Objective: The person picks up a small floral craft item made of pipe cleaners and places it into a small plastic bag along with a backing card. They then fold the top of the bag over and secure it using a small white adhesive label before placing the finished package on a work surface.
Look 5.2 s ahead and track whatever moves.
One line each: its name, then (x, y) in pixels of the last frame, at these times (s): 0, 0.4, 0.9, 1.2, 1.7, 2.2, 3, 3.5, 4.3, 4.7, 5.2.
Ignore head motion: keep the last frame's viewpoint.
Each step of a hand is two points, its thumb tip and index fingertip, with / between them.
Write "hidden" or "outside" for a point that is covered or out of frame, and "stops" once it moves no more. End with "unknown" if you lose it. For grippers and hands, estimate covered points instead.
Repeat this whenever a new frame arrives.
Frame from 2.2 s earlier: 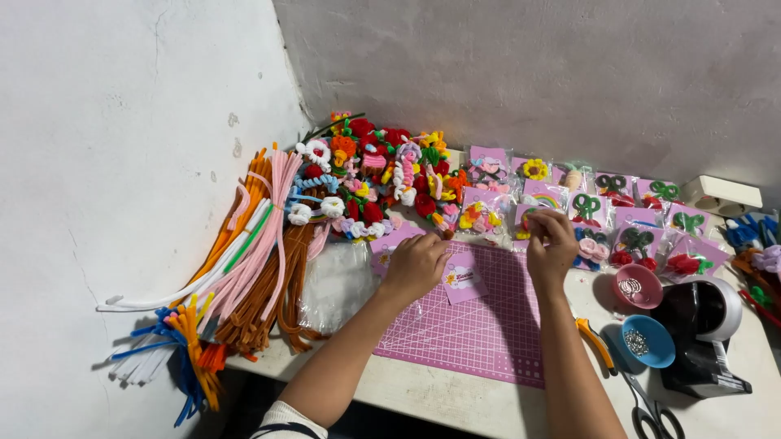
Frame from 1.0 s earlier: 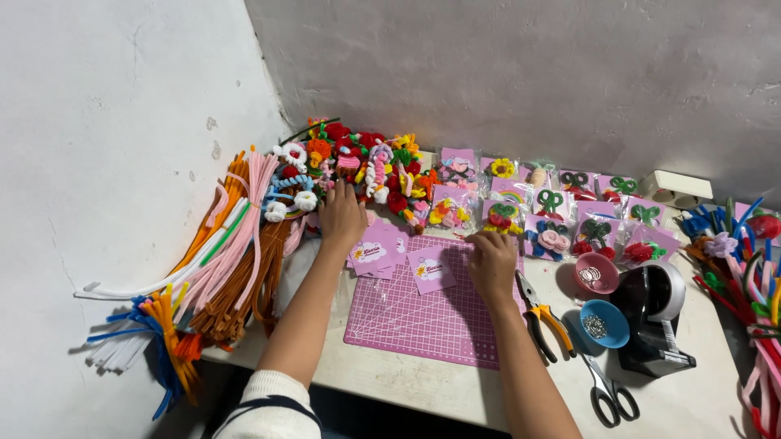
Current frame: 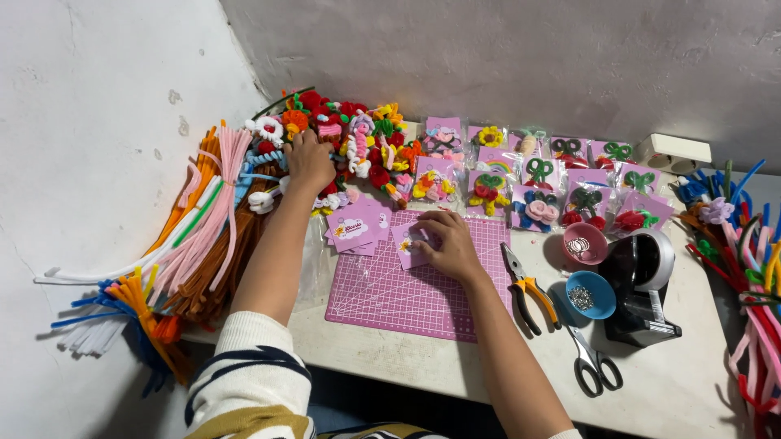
blue, red and green pipe-cleaner flower craft: hidden (322, 106) (343, 113) (380, 173) (420, 219) (415, 226) (424, 238) (456, 231) hidden hidden (460, 220)
small clear plastic bag: hidden hidden hidden hidden hidden hidden hidden (303, 268) (407, 245) (415, 258) (408, 244)
left hand: (329, 161)/(331, 155) (320, 111)/(316, 114) (341, 122)/(339, 116) (366, 177)/(371, 179) (404, 233)/(401, 208) (405, 233)/(402, 220) (335, 246)/(324, 222) (314, 267)/(304, 260) (375, 217)/(389, 197) (400, 236)/(386, 205) (381, 220)/(379, 220)
right hand: (415, 244)/(414, 229) (418, 239)/(416, 228) (419, 235)/(417, 227) (429, 220)/(424, 217) (426, 222)/(425, 212) (420, 230)/(420, 216) (437, 228)/(429, 213) (472, 221)/(460, 210) (455, 233)/(439, 189) (427, 232)/(427, 210) (431, 229)/(422, 220)

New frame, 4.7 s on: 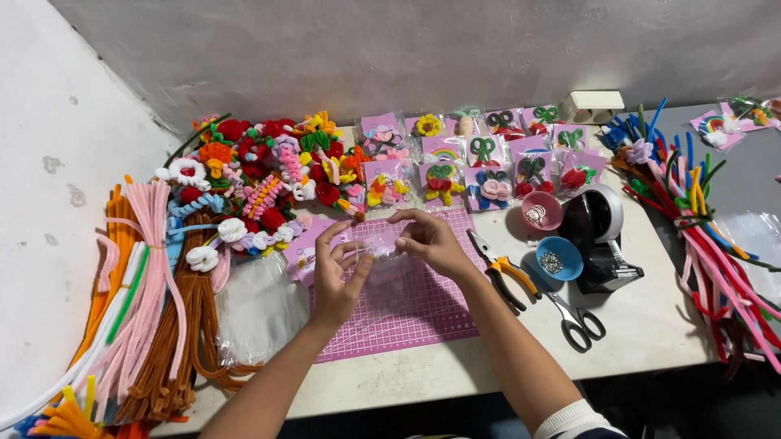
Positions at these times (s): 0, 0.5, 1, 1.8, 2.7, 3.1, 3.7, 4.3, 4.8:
blue, red and green pipe-cleaner flower craft: hidden (429, 228) (429, 228) (429, 228) (429, 228) (426, 236) (424, 233) (387, 238) (384, 252)
pink printed backing card: (387, 254) (387, 254) (394, 245) (391, 252) (382, 274) (381, 272) (383, 280) (398, 303) (380, 312)
small clear plastic bag: (390, 274) (378, 260) (392, 280) (387, 284) (380, 296) (381, 296) (380, 302) (397, 308) (379, 307)
left hand: (369, 258)/(345, 228) (344, 244)/(342, 245) (372, 275)/(375, 273) (376, 267)/(375, 267) (374, 257)/(372, 258) (372, 257)/(372, 255) (372, 257)/(375, 255) (381, 273)/(382, 269) (377, 265)/(370, 266)
right hand: (394, 243)/(388, 220) (396, 237)/(385, 230) (394, 244)/(386, 219) (395, 243)/(385, 225) (438, 212)/(430, 207) (429, 238)/(423, 220) (422, 235)/(419, 225) (393, 233)/(393, 227) (385, 241)/(382, 233)

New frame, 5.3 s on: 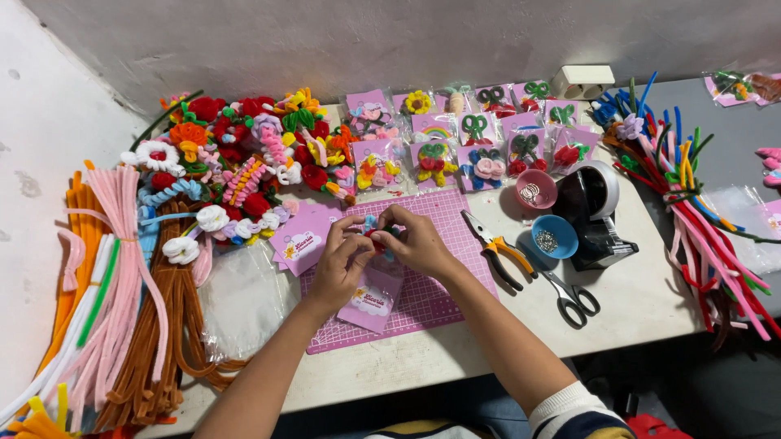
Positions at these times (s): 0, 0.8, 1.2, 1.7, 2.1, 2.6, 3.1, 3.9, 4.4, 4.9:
blue, red and green pipe-cleaner flower craft: (377, 237) (388, 230) (386, 217) (375, 225) (377, 222) (368, 227) (359, 234) (348, 237) (346, 235) (337, 230)
pink printed backing card: (371, 300) (370, 264) (358, 246) (351, 236) (361, 232) (354, 234) (355, 234) (352, 235) (357, 230) (344, 223)
small clear plastic bag: (371, 291) (377, 254) (370, 235) (367, 228) (372, 226) (367, 227) (364, 230) (357, 233) (361, 230) (348, 226)
left hand: (372, 249)/(371, 251) (367, 265)/(353, 207) (358, 247)/(323, 196) (355, 235)/(347, 198) (361, 240)/(363, 224) (359, 233)/(362, 217) (355, 233)/(361, 226) (362, 236)/(362, 225) (365, 241)/(362, 229) (355, 237)/(350, 221)
right hand: (372, 236)/(376, 230) (386, 232)/(392, 215) (393, 214)/(402, 202) (391, 222)/(394, 207) (392, 223)/(388, 207) (386, 225)/(384, 215) (378, 228)/(377, 224) (377, 223)/(364, 207) (391, 215)/(393, 190) (369, 228)/(368, 216)

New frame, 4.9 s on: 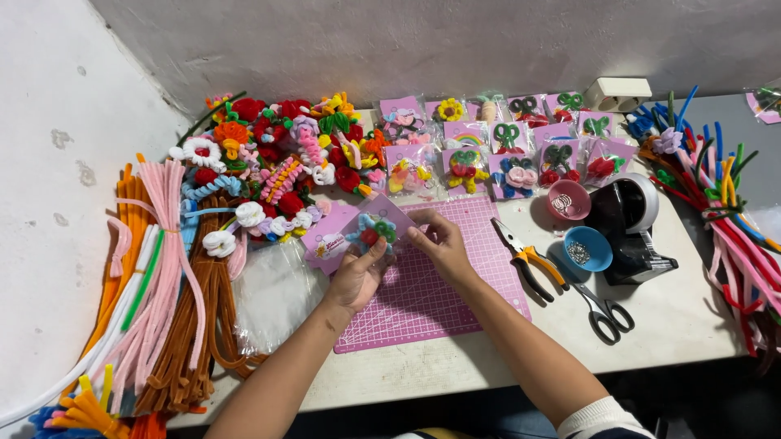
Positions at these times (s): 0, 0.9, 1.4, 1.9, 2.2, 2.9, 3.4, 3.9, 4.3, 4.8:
blue, red and green pipe-cleaner flower craft: (372, 233) (425, 265) (416, 266) (425, 268) (420, 265) (418, 266) (419, 271) (413, 265) (426, 244) hidden
pink printed backing card: (376, 227) (424, 261) (414, 263) (423, 265) (418, 261) (417, 264) (417, 265) (411, 260) (428, 235) (402, 233)
small clear plastic bag: (379, 229) (424, 263) (414, 266) (423, 266) (418, 256) (417, 265) (418, 269) (411, 264) (428, 237) (402, 233)
left hand: (386, 241)/(382, 225) (392, 241)/(401, 238) (386, 241)/(390, 242) (393, 251)/(403, 249) (383, 245)/(397, 239) (389, 244)/(394, 241) (387, 243)/(396, 240) (388, 241)/(388, 244) (407, 258)/(397, 228) (389, 261)/(394, 238)
right hand: (401, 232)/(400, 221) (436, 229)/(430, 236) (437, 233)/(427, 239) (449, 232)/(463, 228) (440, 242)/(440, 234) (443, 241)/(444, 240) (440, 241)/(439, 243) (434, 254)/(431, 243) (444, 236)/(450, 242) (397, 287)/(395, 258)

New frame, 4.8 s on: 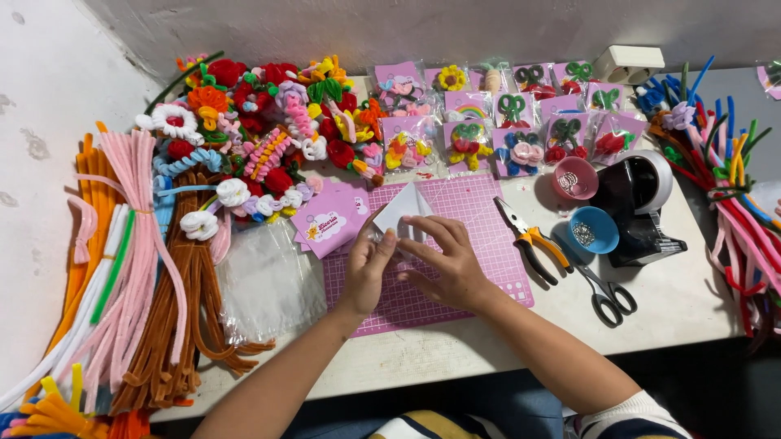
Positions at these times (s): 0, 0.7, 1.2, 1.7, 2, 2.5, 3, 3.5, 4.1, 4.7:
pink printed backing card: (402, 213) (405, 217) (416, 234) (419, 233) (419, 234) (419, 236) stops
small clear plastic bag: (402, 213) (405, 217) (416, 234) (419, 233) (419, 234) (419, 236) stops
left hand: (388, 244)/(392, 219) (397, 235)/(401, 226) (406, 242)/(404, 229) (406, 242)/(409, 224) (408, 241)/(411, 222) (409, 243)/(412, 224) (408, 244)/(414, 228) (407, 245)/(412, 227) (408, 247)/(412, 232) (411, 246)/(415, 234)
right hand: (395, 271)/(394, 240) (402, 261)/(398, 250) (655, 207)/(641, 212) (684, 220)/(664, 228) (684, 215)/(673, 224) (675, 230)/(696, 204) (691, 244)/(720, 215) (678, 254)/(700, 232) (668, 252)/(666, 244) (671, 254)/(665, 250)

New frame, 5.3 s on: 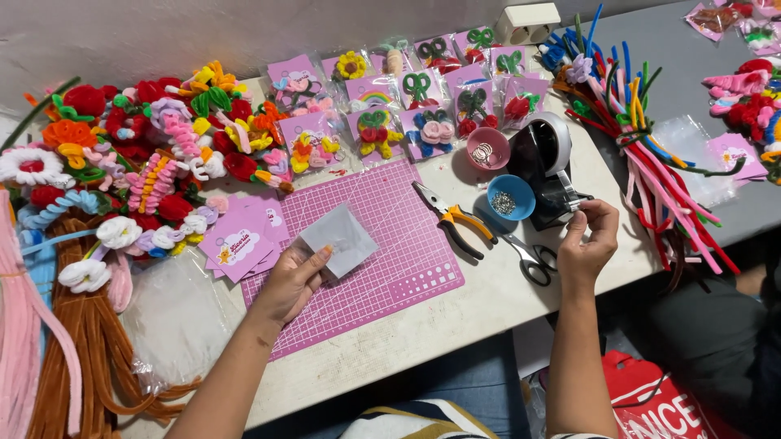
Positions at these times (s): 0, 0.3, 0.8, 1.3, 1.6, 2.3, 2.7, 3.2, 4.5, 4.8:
pink printed backing card: (338, 240) (338, 240) (337, 241) (338, 240) (338, 240) (319, 234) (322, 238) (323, 237) (315, 232) (305, 228)
small clear plastic bag: (338, 240) (338, 240) (337, 241) (338, 240) (338, 240) (319, 234) (322, 238) (323, 237) (315, 232) (305, 228)
small piece of clear tape: (574, 205) (575, 204) (577, 207) (574, 212) (586, 225) (363, 246) (330, 243) (334, 242) (342, 228) hidden
left hand: (328, 248)/(332, 234) (327, 248)/(331, 233) (328, 251)/(333, 234) (328, 250)/(333, 233) (328, 250)/(332, 233) (318, 243)/(315, 236) (328, 253)/(322, 225) (331, 258)/(325, 229) (315, 251)/(313, 226) (301, 242)/(302, 226)
right hand: (585, 210)/(585, 205) (580, 207)/(581, 206) (584, 212)/(602, 204) (568, 222)/(593, 207) (590, 226)/(633, 215) (373, 246)/(376, 223) (341, 239)/(332, 208) (345, 243)/(330, 205) (350, 231)/(352, 183) (346, 232)/(333, 199)

